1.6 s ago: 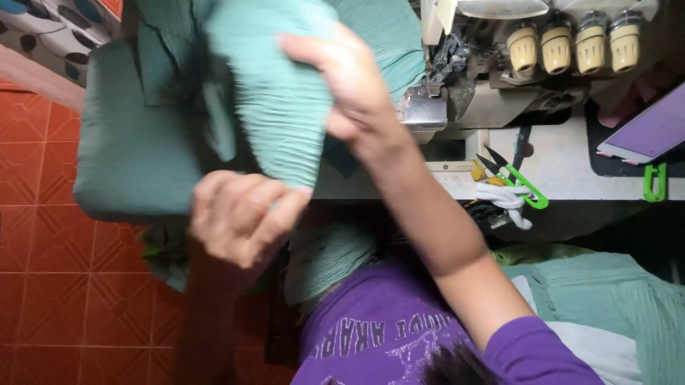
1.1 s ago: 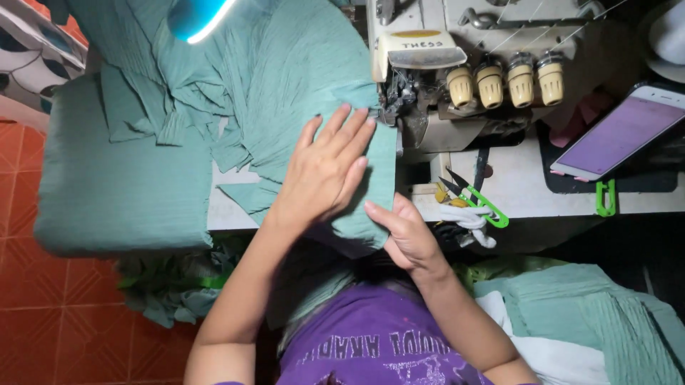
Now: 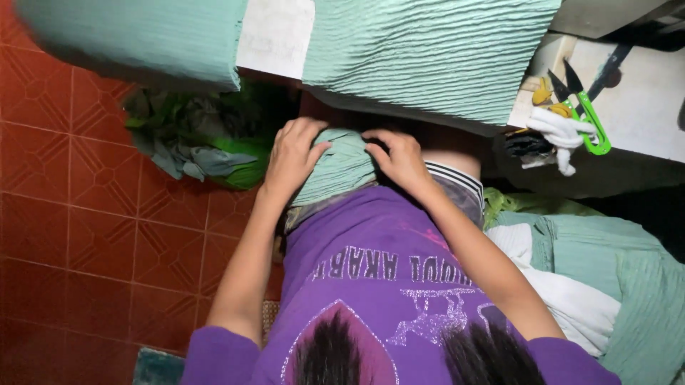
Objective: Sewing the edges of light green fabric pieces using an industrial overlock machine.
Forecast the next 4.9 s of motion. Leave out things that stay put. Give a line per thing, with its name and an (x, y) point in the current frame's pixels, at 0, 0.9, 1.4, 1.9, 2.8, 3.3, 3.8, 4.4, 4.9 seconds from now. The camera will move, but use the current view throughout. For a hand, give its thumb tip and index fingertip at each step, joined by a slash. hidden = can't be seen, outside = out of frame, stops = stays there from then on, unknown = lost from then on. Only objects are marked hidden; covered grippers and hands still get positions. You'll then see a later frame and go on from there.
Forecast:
large light green crinkled fabric panel: (423, 59) (423, 59) (423, 59) (423, 59) (423, 59) (423, 59) (423, 59) (474, 55) (473, 47)
light green fabric strip: hidden hidden (337, 168) (345, 156) outside outside outside outside outside
stack of light green fabric strips: (337, 166) (342, 168) (331, 183) (343, 172) stops
left hand: (331, 147)/(326, 128) (361, 130)/(342, 133) (302, 175)/(315, 170) (341, 132)/(353, 125) outside outside outside outside outside
right hand: (368, 146)/(364, 136) (357, 143)/(373, 138) (359, 174)/(357, 164) (346, 165)/(350, 108) outside outside (566, 1)/(545, 37) (477, 75)/(487, 42) (486, 63)/(498, 34)

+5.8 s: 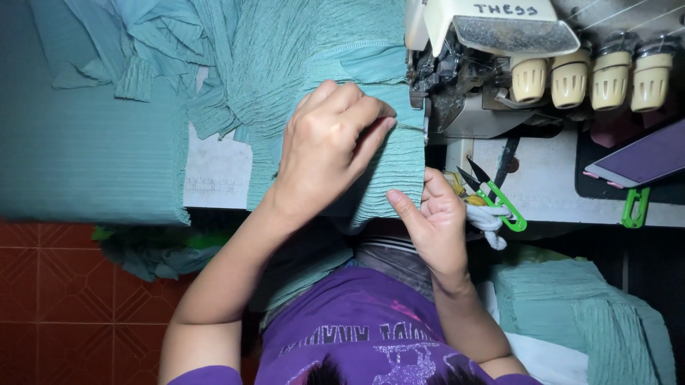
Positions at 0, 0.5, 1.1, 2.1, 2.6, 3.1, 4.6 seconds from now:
large light green crinkled fabric panel: (385, 182) (362, 186) (379, 181) (348, 85) (356, 90) (358, 15) (358, 15)
light green fabric strip: (385, 107) (331, 105) (324, 40) hidden hidden hidden hidden
stack of light green fabric strips: (305, 273) (305, 273) (305, 273) (305, 273) (305, 273) (305, 273) (296, 255)
left hand: (392, 118)/(380, 119) (412, 129)/(409, 125) (375, 112)/(393, 62) outside (310, 29)/outside unknown
right hand: (390, 193)/(398, 166) (389, 199)/(395, 180) (380, 212)/(422, 167) (407, 163)/(410, 135) (392, 192)/(402, 164) (337, 247)/(332, 241) (322, 234)/(324, 220)

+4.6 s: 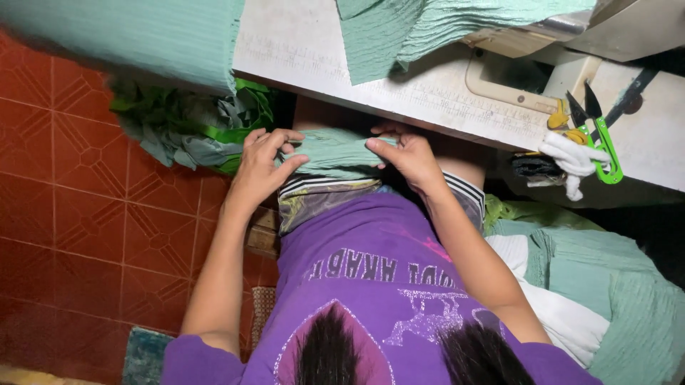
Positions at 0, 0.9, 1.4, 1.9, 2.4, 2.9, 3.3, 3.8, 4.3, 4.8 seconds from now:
large light green crinkled fabric panel: (428, 27) (428, 27) (428, 27) (428, 27) (428, 27) outside outside outside outside outside
light green fabric strip: (334, 148) (299, 165) outside outside outside outside outside outside outside outside
left hand: (305, 158)/(301, 142) (309, 162)/(289, 102) outside outside outside outside outside outside outside outside
right hand: (368, 143)/(371, 131) (309, 182)/(299, 126) (402, 112)/(389, 117) (431, 130)/(419, 119) (517, 110)/(518, 94) outside (678, 3)/outside (669, 15)/outside (663, 20)/outside (670, 13)/outside

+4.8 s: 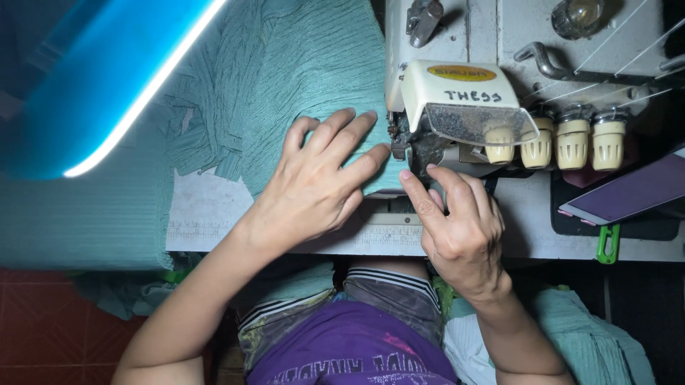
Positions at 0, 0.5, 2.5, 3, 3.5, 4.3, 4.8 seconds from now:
large light green crinkled fabric panel: (326, 86) (327, 55) (274, 77) (288, 79) stops
large light green crinkled fabric panel: hidden hidden outside outside (33, 223) outside (356, 214)
light green fabric strip: (380, 171) (366, 134) (348, 103) stops
left hand: (357, 180)/(382, 147) (350, 146)/(376, 113) (170, 28)/(144, 29) (102, 183)/(38, 209) (90, 259)/(92, 264) outside (358, 136)/(344, 129)
right hand: (443, 189)/(404, 171) (433, 191)/(417, 176) (310, 310)/(301, 297) (315, 338)/(302, 326) (255, 334)/(229, 332) outside/(221, 370) (354, 275)/(352, 262)

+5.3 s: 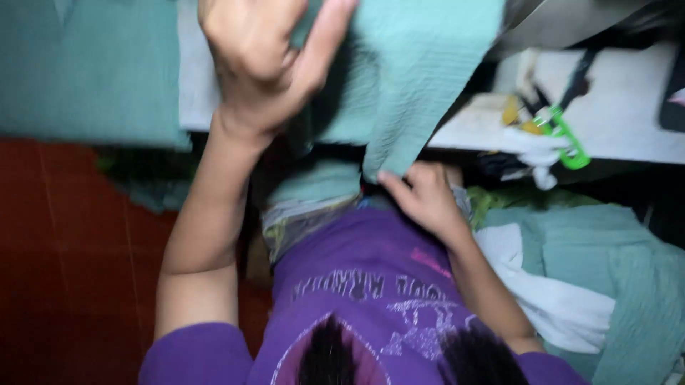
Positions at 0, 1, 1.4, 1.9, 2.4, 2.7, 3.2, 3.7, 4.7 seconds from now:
large light green crinkled fabric panel: (412, 70) (392, 80) (392, 80) (392, 80) (392, 80) (429, 106) (424, 100) (427, 84) (435, 88)
light green fabric strip: hidden (299, 203) (343, 116) outside (496, 67) (472, 17) (476, 13) outside outside
left hand: outside/(327, 14) (294, 200)/(295, 194) (325, 154)/(331, 101) (315, 27)/outside (539, 35)/(518, 38) outside outside outside outside
right hand: (380, 172)/(400, 188) (346, 215)/(342, 207) (384, 211)/(375, 195) (529, 15)/outside (544, 57)/(563, 34) (450, 110)/(467, 97) (426, 128)/(428, 96) (443, 106)/(449, 82) (442, 120)/(447, 98)

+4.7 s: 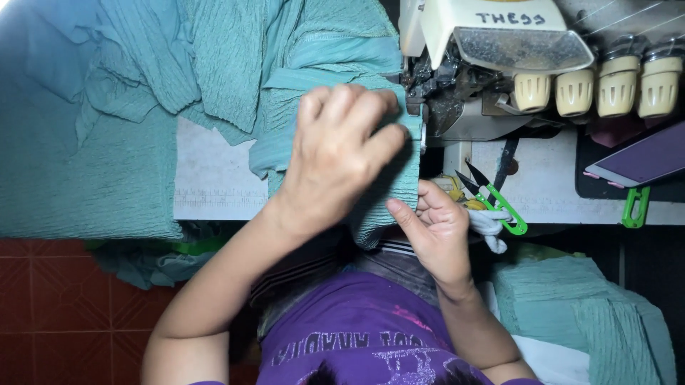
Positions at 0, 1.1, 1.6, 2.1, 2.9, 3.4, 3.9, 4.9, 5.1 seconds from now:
large light green crinkled fabric panel: (380, 182) (350, 133) (353, 136) stops
light green fabric strip: hidden hidden hidden hidden hidden (287, 260) (288, 261) (388, 140) (389, 137)
stack of light green fabric strips: (297, 243) (297, 243) (297, 243) (297, 243) (287, 270) (290, 268) (294, 260) stops
right hand: (391, 204)/(393, 187) (394, 201)/(409, 172) (405, 158)/(404, 137) (337, 256)/(333, 257) (315, 259)/(311, 241) (311, 269)/(304, 263) (312, 260)/(306, 260) (493, 162)/(484, 157) (486, 166)/(478, 159)

